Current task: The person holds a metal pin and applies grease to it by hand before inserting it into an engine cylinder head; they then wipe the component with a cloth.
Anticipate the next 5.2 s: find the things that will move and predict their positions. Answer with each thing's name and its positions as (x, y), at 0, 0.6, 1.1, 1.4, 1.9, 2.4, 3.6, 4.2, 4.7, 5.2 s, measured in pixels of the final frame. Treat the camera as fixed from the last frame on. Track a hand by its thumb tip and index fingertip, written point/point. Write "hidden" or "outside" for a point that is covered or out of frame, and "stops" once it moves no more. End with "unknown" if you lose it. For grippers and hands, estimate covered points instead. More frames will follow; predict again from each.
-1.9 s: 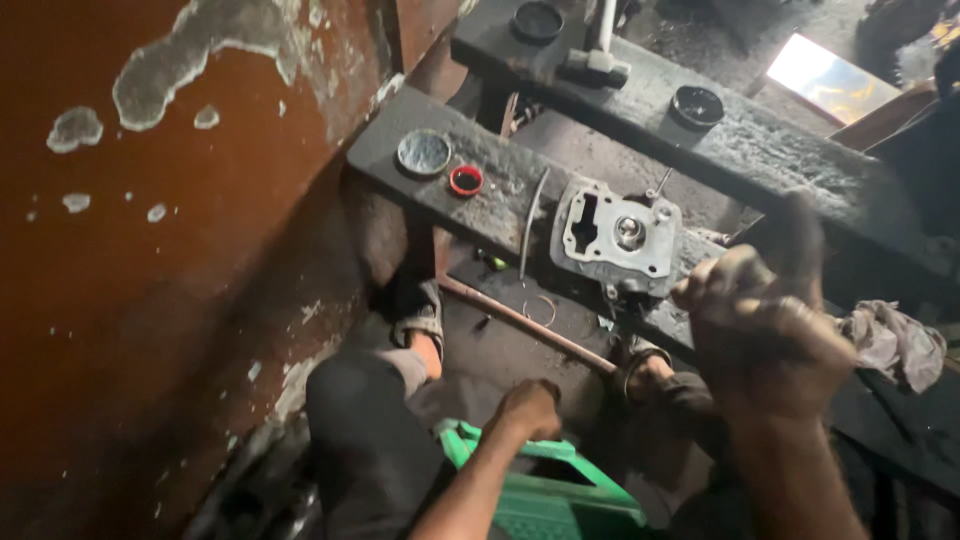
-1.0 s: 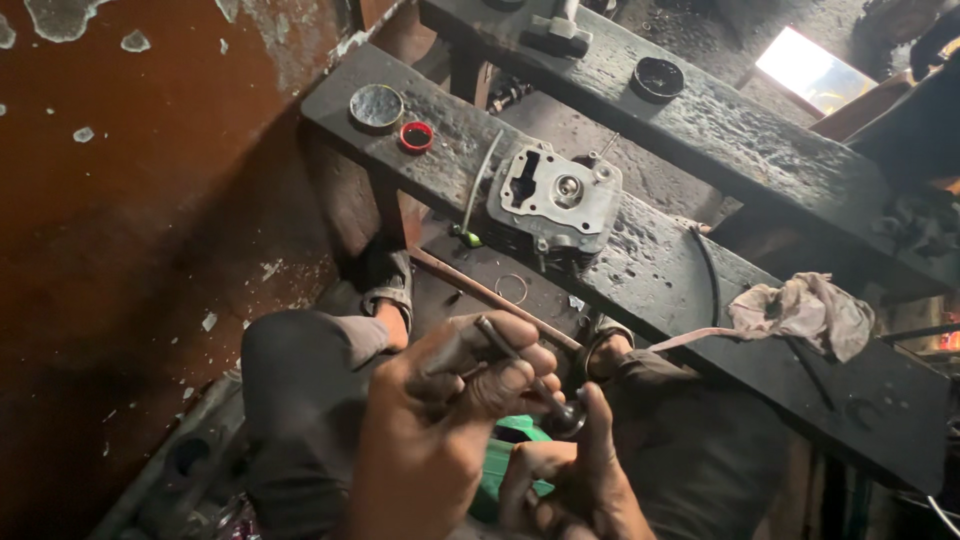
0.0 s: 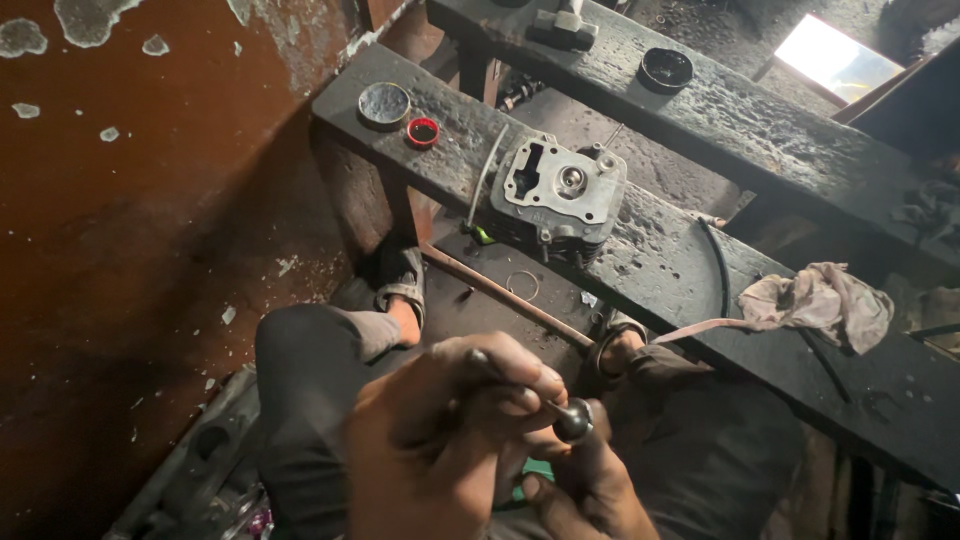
metal engine valve (pin): (540, 399) (546, 385) (536, 379) (538, 378) (546, 371) (540, 359) (551, 359) (550, 348) (497, 316) (469, 318)
left hand: (524, 380)/(535, 380) (530, 378)/(537, 360) (520, 369)/(530, 348) (526, 371)/(528, 350) (538, 368)/(538, 339) (540, 356)/(531, 326) (565, 366)/(560, 345) (556, 341)/(545, 335) (494, 293)/(488, 302) (486, 317)/(473, 311)
right hand: (531, 484)/(578, 408) (539, 453)/(578, 374) (546, 448)/(558, 370) (534, 451)/(566, 374) (547, 438)/(596, 359) (561, 435)/(580, 377) (547, 427)/(565, 354) (542, 425)/(607, 353) (540, 412)/(516, 366) (465, 210)/(452, 144)

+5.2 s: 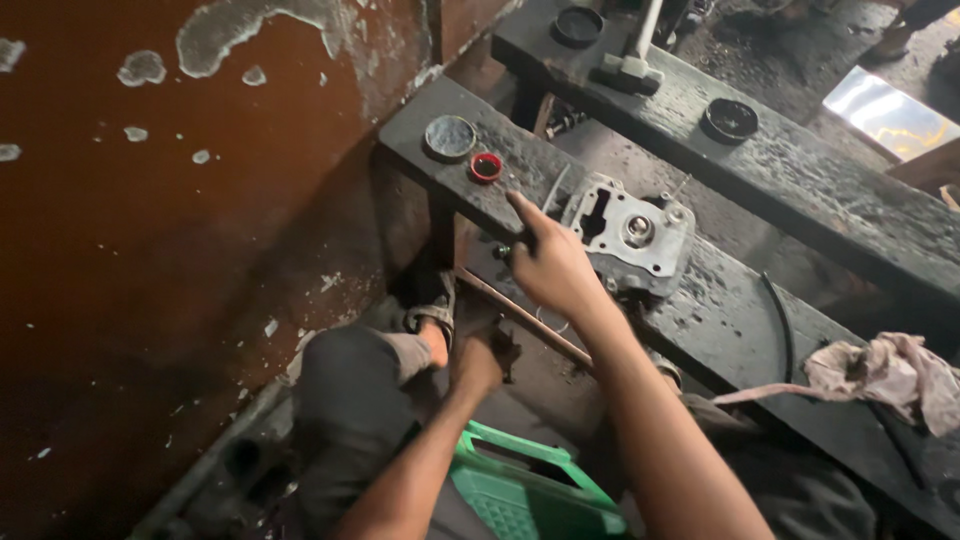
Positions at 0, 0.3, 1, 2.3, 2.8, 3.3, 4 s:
metal engine valve (pin): (504, 348) (514, 360) (523, 357) (584, 333) (610, 343) (609, 343) (582, 341)
left hand: (521, 349)/(508, 341) (529, 355)/(515, 352) (539, 348)/(525, 348) (579, 326)/(579, 303) (603, 338)/(609, 318) (608, 338)/(603, 325) (575, 340)/(585, 319)
right hand: (520, 246)/(512, 182) (484, 208)/(483, 163) (496, 207)/(483, 160) (669, 502)/(648, 358) (676, 506)/(652, 361) (657, 491)/(622, 357) (647, 470)/(624, 351)

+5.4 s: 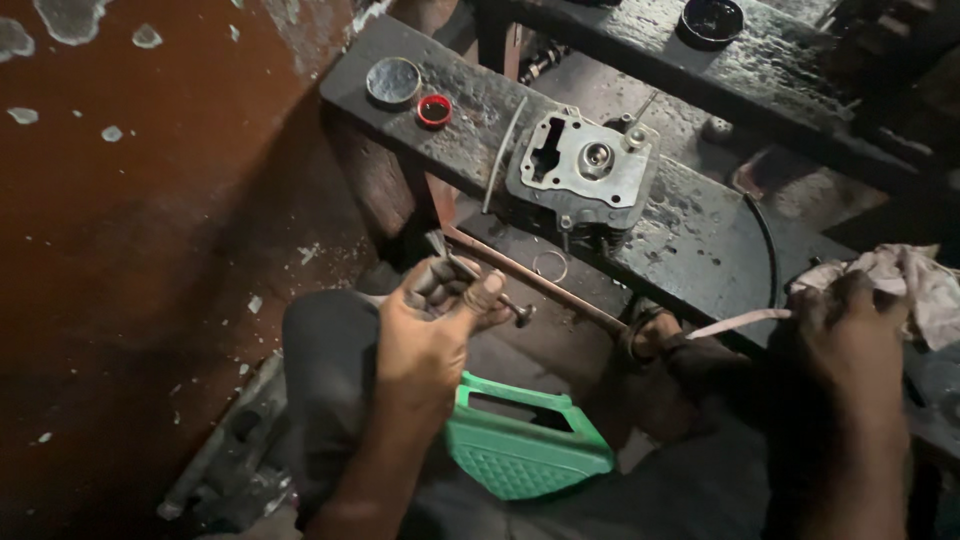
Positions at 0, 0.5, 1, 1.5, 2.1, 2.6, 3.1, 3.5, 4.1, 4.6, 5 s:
metal engine valve (pin): (492, 291) (487, 292) (500, 283) (546, 295) (702, 180) (658, 176) (612, 177) (600, 174) (569, 183) stops
engine cylinder head: (583, 168) (583, 168) (583, 168) (583, 168) (583, 168) (578, 175) (574, 164) (564, 156) (562, 159) stops
pink cloth rag: (893, 285) (887, 277) (869, 280) stops
left hand: (494, 280)/(490, 278) (490, 281)/(480, 283) (503, 291)/(493, 273) (529, 328)/(538, 301) (551, 224)/(549, 243) (564, 222)/(563, 224) (568, 243)/(563, 224) (561, 244)/(554, 221) stops
right hand: (815, 297)/(867, 278) (838, 295)/(848, 294) (783, 245)/(800, 245) (574, 309)/(558, 273) (690, 175)/(728, 154) (662, 174)/(695, 157) (621, 181)/(650, 162) (604, 183)/(627, 165) (578, 195)/(581, 174) (557, 218)/(574, 195) (568, 211)/(587, 187)

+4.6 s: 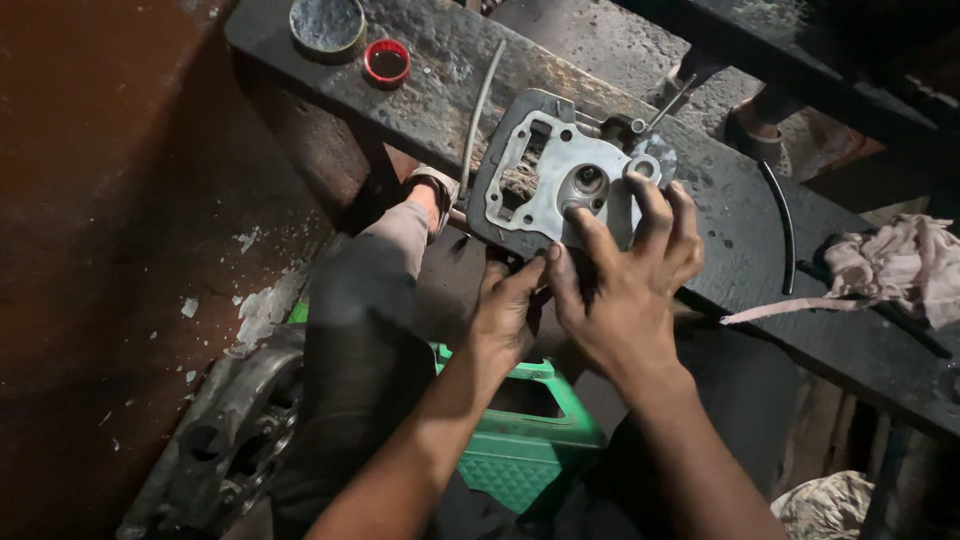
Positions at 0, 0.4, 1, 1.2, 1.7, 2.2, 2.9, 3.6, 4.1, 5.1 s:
engine cylinder head: (561, 180) (561, 181) (559, 182) (564, 180) (562, 184) (560, 183) (566, 190) (591, 212) stops
pink cloth rag: (897, 267) (897, 267) (897, 267) (897, 267) (897, 267) (897, 267) (897, 267) outside (668, 430) (682, 442)
grey flexible tube: (477, 110) (477, 110) (477, 110) (477, 110) (477, 110) (477, 110) (477, 110) (477, 110) (477, 110) (467, 135)
left hand: (546, 256)/(543, 236) (548, 264)/(544, 238) (555, 263)/(547, 228) (554, 265)/(553, 237) (554, 266)/(547, 234) (552, 262)/(538, 234) (559, 257)/(515, 249) (529, 280)/(454, 245) (656, 416)/(701, 446) (461, 206)/(472, 215)
right hand: (555, 250)/(577, 217) (571, 247)/(596, 207) (581, 250)/(588, 201) (587, 247)/(585, 204) (604, 262)/(580, 229) (608, 246)/(619, 178) (882, 269)/(925, 275) outside (678, 458)/(711, 398) (677, 456)/(651, 407)

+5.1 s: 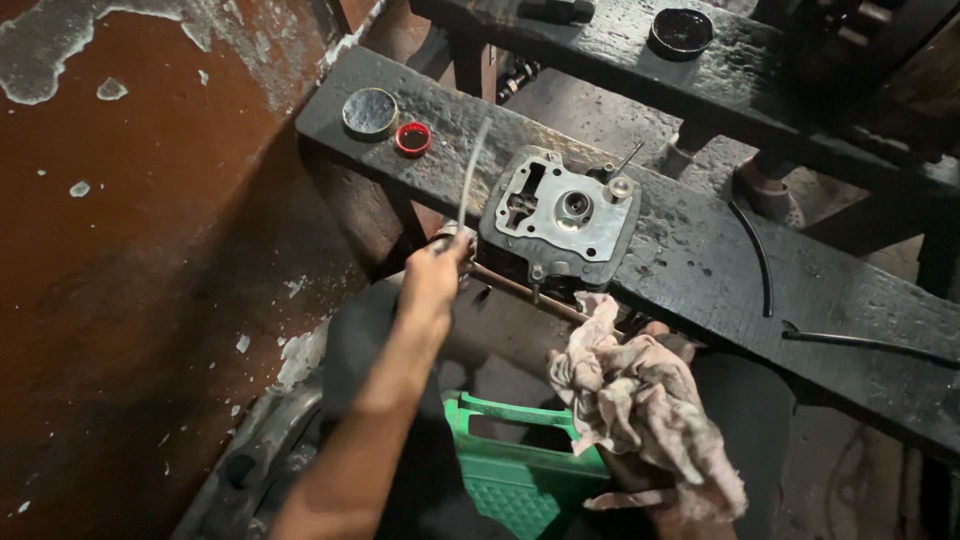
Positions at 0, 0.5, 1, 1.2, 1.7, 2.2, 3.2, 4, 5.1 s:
pink cloth rag: (645, 402) (585, 411) (664, 373) (557, 408) (532, 483) (635, 370) (753, 273) stops
grey flexible tube: (470, 180) (669, 303) (576, 381) (629, 310) (515, 348) (404, 279) (513, 361) (519, 318) (527, 349)
left hand: (465, 231)/(474, 240) (571, 463)/(565, 442) (544, 448)/(551, 456) (533, 443)/(526, 431) (509, 333)/(536, 329) (405, 247)/(415, 253) (567, 300)/(532, 249) (550, 268)/(563, 229) (554, 275)/(562, 220)
right hand: (634, 403)/(613, 368) (606, 353)/(603, 344) (694, 327)/(664, 317) (582, 370)/(566, 361) (522, 425)/(511, 420) (647, 346)/(667, 335) (547, 287)/(534, 281) (546, 277)/(540, 271) (539, 282)/(539, 282)

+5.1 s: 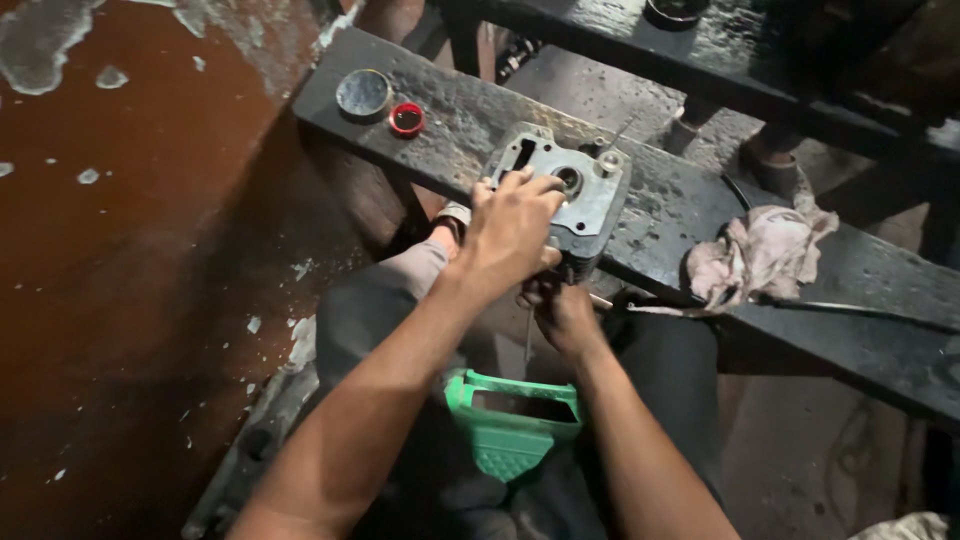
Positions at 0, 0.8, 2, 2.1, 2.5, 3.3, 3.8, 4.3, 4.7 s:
metal engine valve (pin): (554, 196) (554, 196) (557, 202) (551, 207) (566, 215) (567, 207) stops
grey flexible tube: (530, 333) (527, 306) (528, 305) (507, 312) (521, 324) (531, 311) (524, 300) hidden hidden
left hand: (554, 257)/(562, 202) (487, 272)/(497, 295) (503, 317)/(516, 330) (497, 292)/(508, 308) (508, 304)/(518, 319) (504, 308)/(515, 325) (509, 291)/(518, 310) (509, 294)/(518, 304) (508, 293)/(516, 297)
right hand: (542, 266)/(542, 266) (513, 316)/(531, 294) (516, 288)/(534, 294) (505, 316)/(502, 319) (535, 309)/(525, 309) (560, 289)/(546, 286) (534, 306)/(521, 301) stops

